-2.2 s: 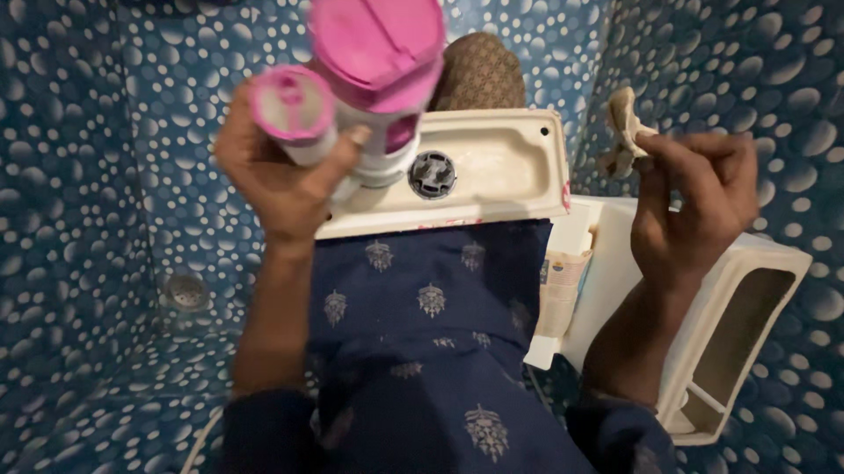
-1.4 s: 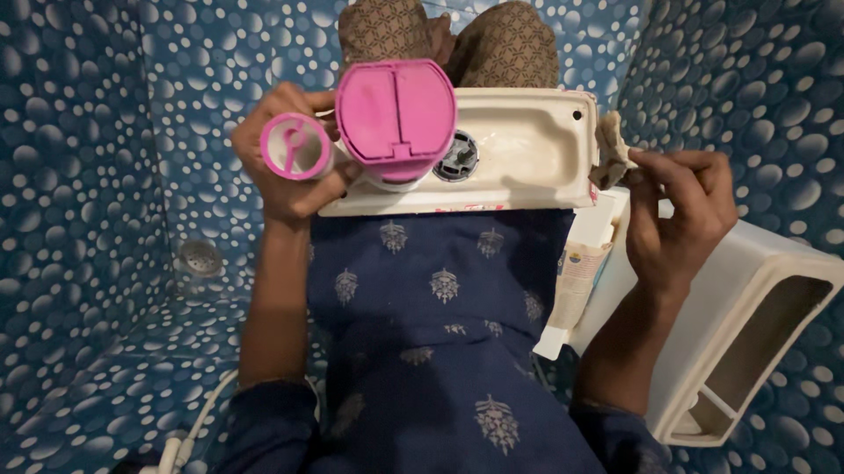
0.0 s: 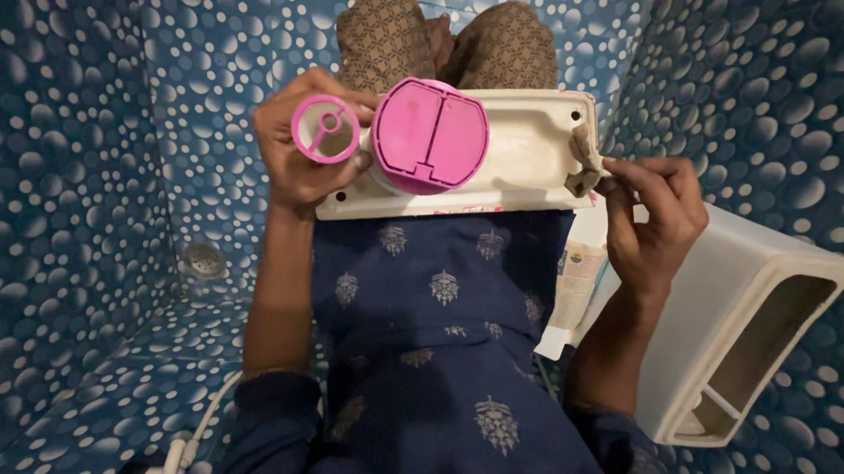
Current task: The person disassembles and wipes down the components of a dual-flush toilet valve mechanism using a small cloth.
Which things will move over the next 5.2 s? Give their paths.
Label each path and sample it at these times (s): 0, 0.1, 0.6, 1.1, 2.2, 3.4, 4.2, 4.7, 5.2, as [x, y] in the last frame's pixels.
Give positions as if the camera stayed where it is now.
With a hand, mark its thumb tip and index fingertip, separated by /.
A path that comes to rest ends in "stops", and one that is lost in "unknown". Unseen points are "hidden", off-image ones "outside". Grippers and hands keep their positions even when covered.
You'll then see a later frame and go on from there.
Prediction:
pink and white dual-flush valve: [415, 138] [414, 141] [430, 144] [436, 143] [448, 157] [442, 148] [437, 146] [416, 130] [395, 136]
small beige cloth: [585, 162] [586, 162] [539, 153] [560, 143] [545, 149] [563, 142] [551, 143] hidden hidden
left hand: [372, 153]/[365, 118] [372, 155]/[365, 116] [386, 157]/[379, 116] [382, 156]/[375, 108] [396, 170]/[387, 132] [388, 170]/[381, 124] [389, 165]/[380, 122] [376, 139]/[362, 97] [342, 118]/[333, 88]
right hand: [607, 175]/[613, 165] [613, 180]/[615, 165] [520, 163]/[486, 155] [529, 154]/[492, 148] [517, 156]/[449, 149] [545, 164]/[505, 161] [538, 166]/[491, 142] [510, 140]/[440, 103] [471, 95]/[414, 71]

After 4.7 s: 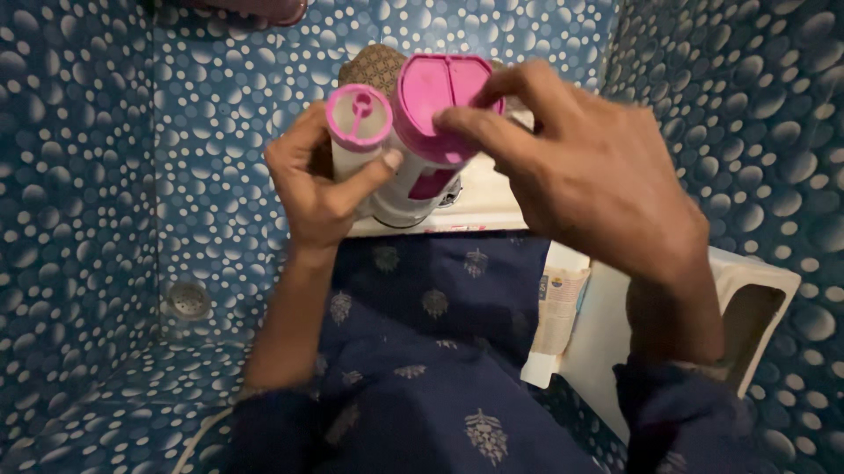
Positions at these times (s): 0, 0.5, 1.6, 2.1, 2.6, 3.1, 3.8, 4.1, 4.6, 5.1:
pink and white dual-flush valve: [422, 147] [403, 153] [401, 160] [402, 160] [405, 164] [402, 145] [406, 113] [401, 116] [392, 110] [356, 104]
left hand: [388, 155]/[376, 119] [359, 136]/[351, 112] [362, 143]/[355, 114] [368, 148]/[361, 117] [375, 147]/[368, 124] [376, 130]/[359, 97] [387, 106]/[364, 82] [384, 104]/[362, 81] [371, 101]/[348, 81] [340, 93]/[317, 81]
right hand: [507, 149]/[451, 115] [474, 113]/[426, 93] [497, 90]/[432, 82] [465, 105]/[442, 92] [455, 115]/[422, 105] [459, 121]/[431, 91] [472, 72]/[451, 72] [464, 95]/[417, 72] [473, 68]/[417, 54] [422, 72]/[373, 41]

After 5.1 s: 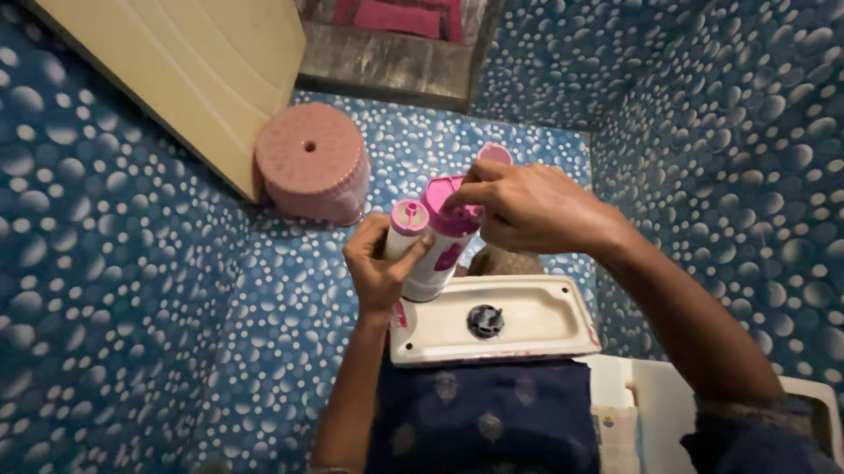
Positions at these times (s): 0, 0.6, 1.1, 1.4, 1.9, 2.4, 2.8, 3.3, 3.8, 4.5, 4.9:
pink and white dual-flush valve: [438, 242] [415, 230] [400, 229] [393, 228] [397, 230] [399, 222] [404, 219] [400, 212] [392, 215] [394, 215] [401, 224]
small beige cloth: hidden hidden hidden hidden hidden hidden hidden hidden hidden [489, 236] [515, 284]
left hand: [428, 236]/[414, 230] [405, 233]/[386, 219] [398, 234]/[377, 213] [391, 233]/[373, 214] [388, 233]/[372, 214] [388, 233]/[371, 217] [391, 231]/[374, 221] [388, 236]/[372, 214] [386, 235]/[364, 212] [382, 233]/[363, 220] [351, 233]/[348, 225]
right hand: [487, 217]/[455, 204] [464, 216]/[426, 202] [453, 228]/[414, 204] [450, 229]/[410, 198] [449, 227]/[409, 197] [455, 218]/[414, 206] [462, 215]/[412, 213] [456, 217]/[412, 208] [453, 217]/[413, 203] [499, 221]/[470, 186] [524, 278]/[512, 255]

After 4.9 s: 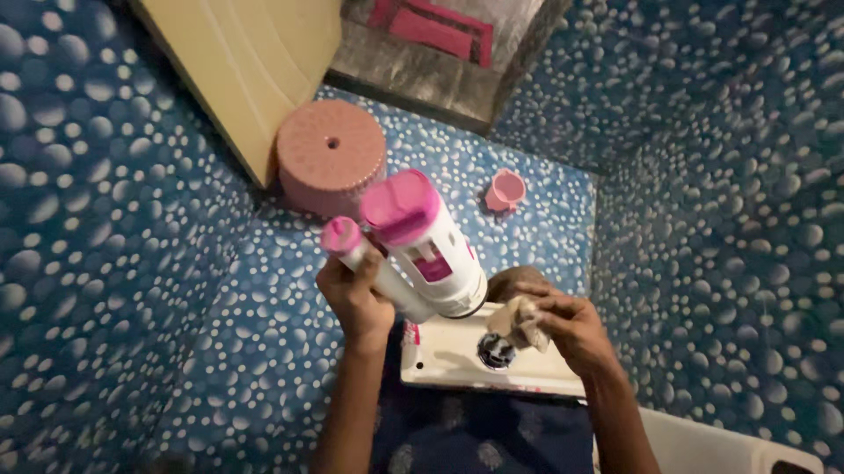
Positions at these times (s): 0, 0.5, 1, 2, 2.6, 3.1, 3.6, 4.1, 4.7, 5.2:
pink and white dual-flush valve: [422, 250] [451, 272] [459, 275] [427, 272] [423, 273] [438, 274] [459, 281] [500, 291] [531, 313] [488, 315]
small beige cloth: [520, 323] [563, 323] [567, 331] [536, 380] [585, 344] [547, 339] [566, 343] [564, 377] [561, 415] [523, 448]
left hand: [371, 253]/[367, 243] [378, 260]/[391, 243] [396, 257]/[408, 241] [387, 277]/[410, 265] [381, 279]/[390, 263] [394, 281]/[397, 264] [420, 286]/[424, 280] [463, 290]/[464, 284] [489, 281]/[487, 270] [439, 270]/[459, 261]
right hand: [529, 318]/[520, 293] [587, 339]/[553, 302] [586, 342]/[558, 311] [561, 363]/[553, 361] [589, 366]/[612, 342] [555, 367]/[559, 344] [536, 357]/[555, 342] [560, 378]/[566, 360] [553, 383]/[544, 381] [518, 423]/[504, 400]

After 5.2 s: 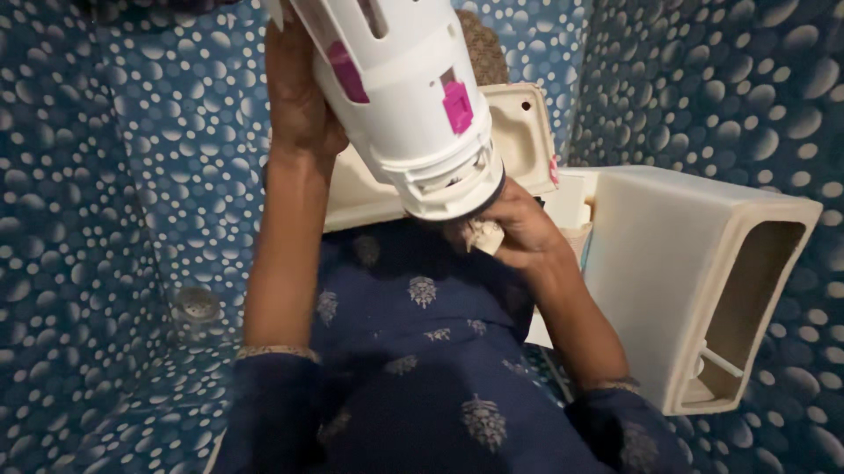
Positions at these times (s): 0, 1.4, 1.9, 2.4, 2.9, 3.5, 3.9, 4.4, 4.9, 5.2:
pink and white dual-flush valve: [402, 79] [359, 98] [353, 91] [346, 92] [348, 80] [318, 73] [111, 146] [12, 190] [9, 188] outside
small beige cloth: [481, 237] [427, 264] [415, 251] [434, 251] [442, 231] [441, 223] [324, 233] [221, 271] [165, 158] [210, 222]
left hand: [291, 20]/outside [333, 23]/[376, 10] [326, 27]/[371, 13] [323, 29]/[366, 19] [318, 25]/[361, 12] [241, 31]/[285, 12] outside/[9, 119] outside outside outside
right hand: [474, 211]/[457, 187] [430, 238]/[401, 236] [429, 219]/[389, 215] [443, 228]/[421, 240] [446, 205]/[425, 214] [469, 214]/[418, 209] [350, 247]/[325, 221] [263, 284]/[213, 290] [243, 154]/[181, 146] [258, 210]/[183, 205]

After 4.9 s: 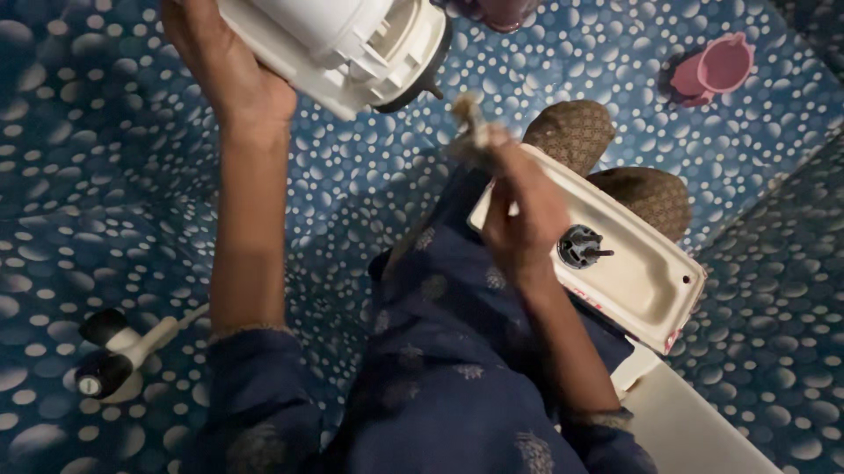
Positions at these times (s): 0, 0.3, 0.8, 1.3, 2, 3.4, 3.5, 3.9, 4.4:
pink and white dual-flush valve: [330, 39] [337, 37] [410, 51] [547, 86] [565, 107] [635, 143] [660, 147] [711, 168] [746, 195]
small beige cloth: [471, 129] [416, 179] [494, 231] [588, 285] [531, 272] [524, 303] [541, 329] [619, 360] [614, 365]
left hand: outside outside outside [491, 57]/[546, 49] [506, 68]/[541, 54] [586, 114]/[596, 106] [605, 132]/[607, 131] [651, 181]/[644, 146] [650, 224]/[652, 143]
right hand: [509, 169]/[503, 139] [450, 200]/[417, 154] [531, 243]/[525, 211] [617, 294]/[625, 260] [568, 276]/[614, 212] [560, 300]/[574, 264] [571, 311]/[576, 273] [620, 325]/[597, 316] [622, 272]/[598, 253]

